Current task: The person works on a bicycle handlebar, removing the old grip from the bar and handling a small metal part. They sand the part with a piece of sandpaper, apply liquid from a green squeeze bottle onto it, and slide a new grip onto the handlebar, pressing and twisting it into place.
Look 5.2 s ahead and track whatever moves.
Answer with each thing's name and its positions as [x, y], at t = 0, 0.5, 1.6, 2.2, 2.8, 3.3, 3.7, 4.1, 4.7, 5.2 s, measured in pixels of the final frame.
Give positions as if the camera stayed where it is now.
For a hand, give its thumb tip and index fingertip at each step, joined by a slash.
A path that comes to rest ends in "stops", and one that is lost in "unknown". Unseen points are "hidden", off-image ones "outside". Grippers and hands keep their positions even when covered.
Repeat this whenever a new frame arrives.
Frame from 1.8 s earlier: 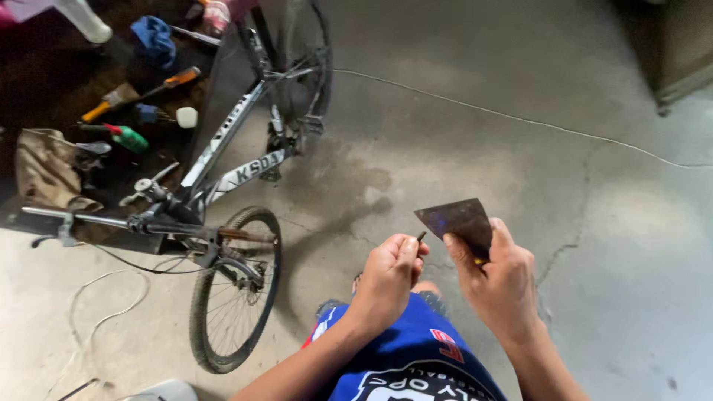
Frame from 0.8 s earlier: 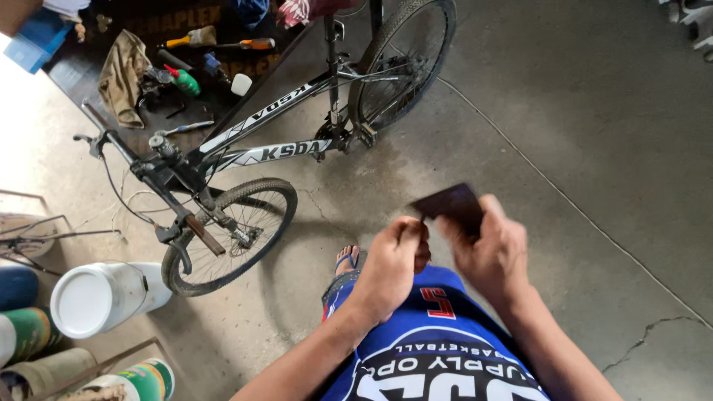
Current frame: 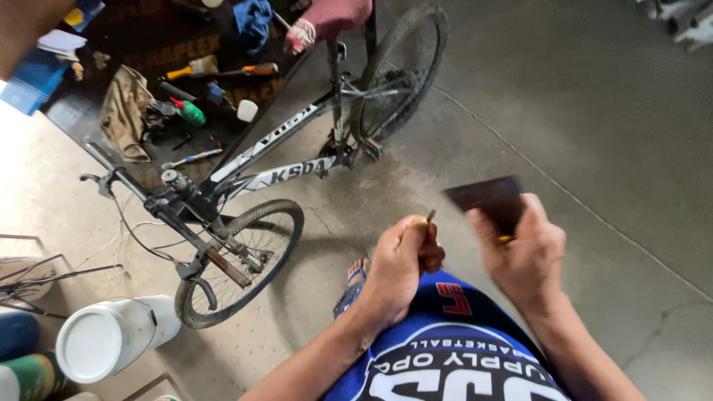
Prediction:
metal scraper with orange and black handle: [496, 212] [500, 225] [474, 244] [468, 243] [465, 244] [487, 226] [455, 244] [454, 241] [418, 236] [357, 246]
small dark metal bolt: [430, 217] [422, 230] [412, 238] [409, 232] [413, 235] [418, 242] [414, 248] [411, 244] [366, 232] [318, 235]
left hand: [423, 223]/[427, 244] [415, 236]/[417, 259] [408, 248]/[424, 245] [409, 243]/[413, 242] [414, 244]/[415, 245] [419, 252]/[418, 254] [419, 257]/[414, 256] [415, 255]/[409, 249] [369, 243]/[365, 244] [325, 244]/[314, 244]
right hand: [469, 208]/[493, 205] [472, 221]/[494, 220] [455, 241]/[477, 238] [449, 246]/[472, 242] [450, 247]/[472, 244] [468, 227]/[493, 229] [439, 250]/[470, 246] [446, 244]/[476, 239] [406, 240]/[432, 240] [351, 248]/[379, 248]

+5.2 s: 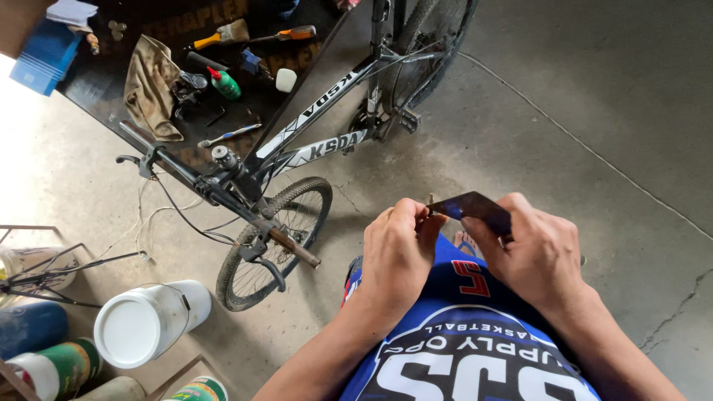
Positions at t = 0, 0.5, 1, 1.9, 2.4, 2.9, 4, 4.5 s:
metal scraper with orange and black handle: [481, 215] [450, 206] [403, 155] [258, 7] [263, 10] stops
small dark metal bolt: [430, 205] [399, 212] hidden hidden [240, 82] [238, 54] hidden [255, 88]
blue cloth rag: [286, 7] [286, 7] [286, 7] [286, 7] outside outside [307, 171] [288, 71]
left hand: [439, 215]/[425, 215] [406, 218]/[398, 220] [334, 190]/[343, 204] [268, 80]/[276, 88] [242, 81]/[248, 83] [241, 60]/[248, 58] [321, 175]/[319, 188] [258, 98]/[251, 78]
right hand: [468, 218]/[497, 217] [435, 216]/[458, 207] [405, 168]/[419, 150] [284, 30]/[273, 14] outside outside [294, 144]/[308, 147] [261, 31]/[258, 53]

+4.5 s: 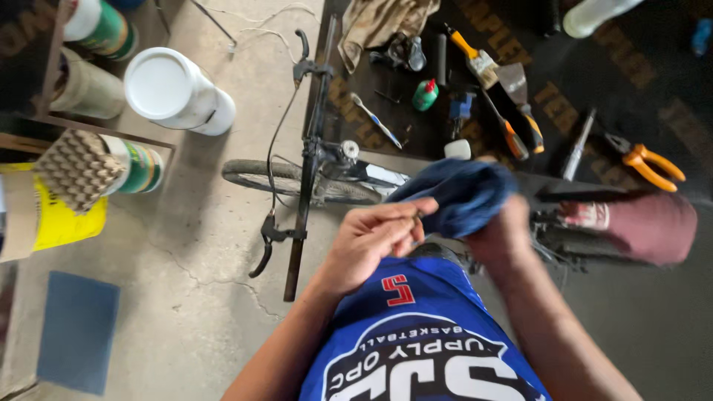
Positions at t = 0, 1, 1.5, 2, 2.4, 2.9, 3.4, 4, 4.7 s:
small dark metal bolt: [418, 214] [445, 140] [401, 162] [376, 150] [390, 164] [399, 168] [393, 165] [392, 172] [397, 173]
blue cloth rag: [459, 195] [579, 110] [573, 107] stops
green squeeze bottle with red nozzle: [424, 95] [424, 95] [430, 95] [445, 111] [500, 152] [521, 146] [507, 128] [490, 130] [495, 134]
left hand: [409, 224]/[426, 202] [460, 148]/[450, 136] [407, 164]/[396, 159] [367, 164]/[372, 150] [379, 178]/[385, 157] [386, 180]/[384, 166] [383, 178]/[382, 162] [391, 182]/[389, 168] [393, 184]/[394, 168]
right hand: [486, 166]/[461, 170] [607, 75]/[625, 70] [429, 115]/[436, 78] [431, 132]/[447, 98] [546, 151]/[506, 126] [559, 153]/[541, 119] [530, 135]/[528, 89] [501, 133]/[512, 81] [505, 137]/[516, 85]

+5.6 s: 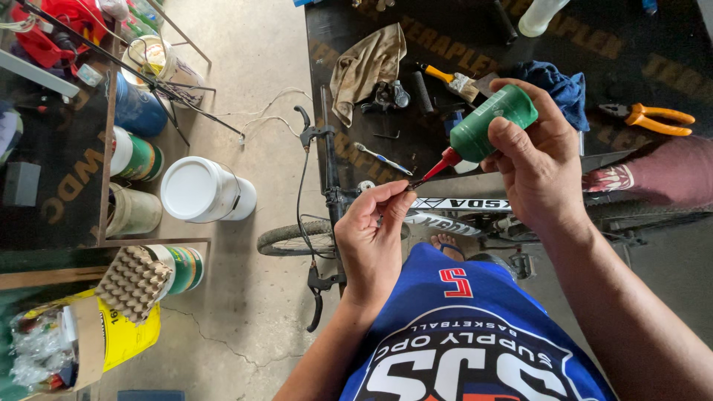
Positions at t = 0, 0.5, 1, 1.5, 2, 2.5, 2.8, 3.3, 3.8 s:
small dark metal bolt: [413, 185] [416, 185] [419, 184] [420, 184] [416, 181] [375, 196] [363, 197] [369, 198] [363, 201]
green squeeze bottle with red nozzle: [490, 125] [495, 125] [498, 124] [499, 125] [492, 133] [464, 131] [438, 139] [436, 130] [419, 120]
left hand: [411, 197]/[406, 185] [412, 199]/[406, 185] [413, 196]/[409, 185] [415, 197]/[410, 184] [408, 196]/[403, 183] [366, 211]/[361, 202] [356, 212]/[352, 206] [365, 211]/[361, 209] [356, 205]/[361, 206]
right hand: [500, 124]/[494, 87] [506, 123]/[500, 87] [508, 123]/[504, 85] [509, 122]/[504, 86] [520, 115]/[494, 119] [466, 118]/[454, 130] [439, 120]/[432, 140] [440, 107]/[432, 129] [431, 104]/[416, 118]

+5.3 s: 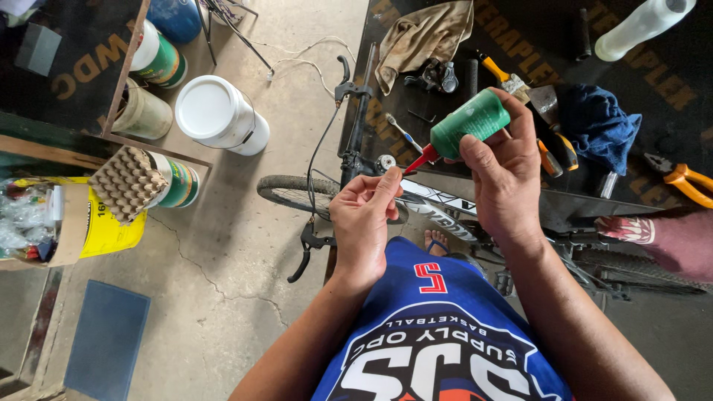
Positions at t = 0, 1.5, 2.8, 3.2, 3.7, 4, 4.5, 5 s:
small dark metal bolt: [405, 174] [410, 177] [299, 245] [309, 240] hidden hidden hidden hidden
green squeeze bottle with red nozzle: [467, 126] [478, 148] [458, 135] stops
left hand: [391, 172]/[394, 184] [397, 181]/[399, 185] [290, 243]/[291, 242] [304, 242]/[301, 239] [315, 238]/[310, 234] [317, 240]/[314, 237] [320, 239]/[316, 236] [315, 239]/[323, 237]
right hand: [468, 140]/[490, 94] [497, 139]/[476, 142] [422, 199]/[420, 204] [381, 250]/[381, 250] [370, 266]/[371, 266] stops

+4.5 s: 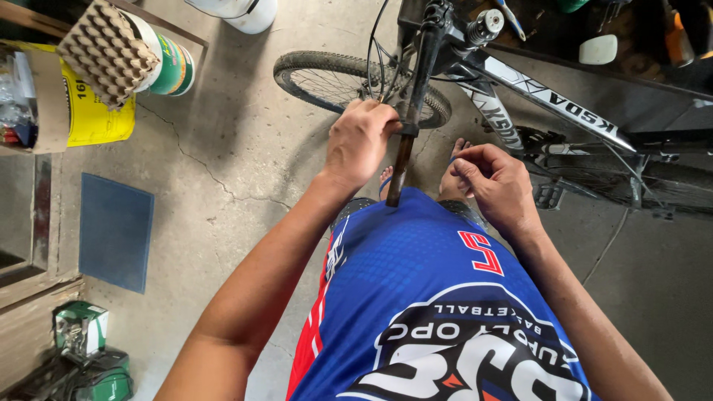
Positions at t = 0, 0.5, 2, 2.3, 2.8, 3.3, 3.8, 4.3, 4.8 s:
right hand: [461, 160]/[457, 159] [460, 160]/[457, 159] [398, 125]/[409, 124] [394, 128]/[418, 127] [389, 132]/[410, 123] [392, 130]/[420, 130] [393, 131]/[414, 124] [392, 136]/[421, 131] [394, 133]/[411, 123]

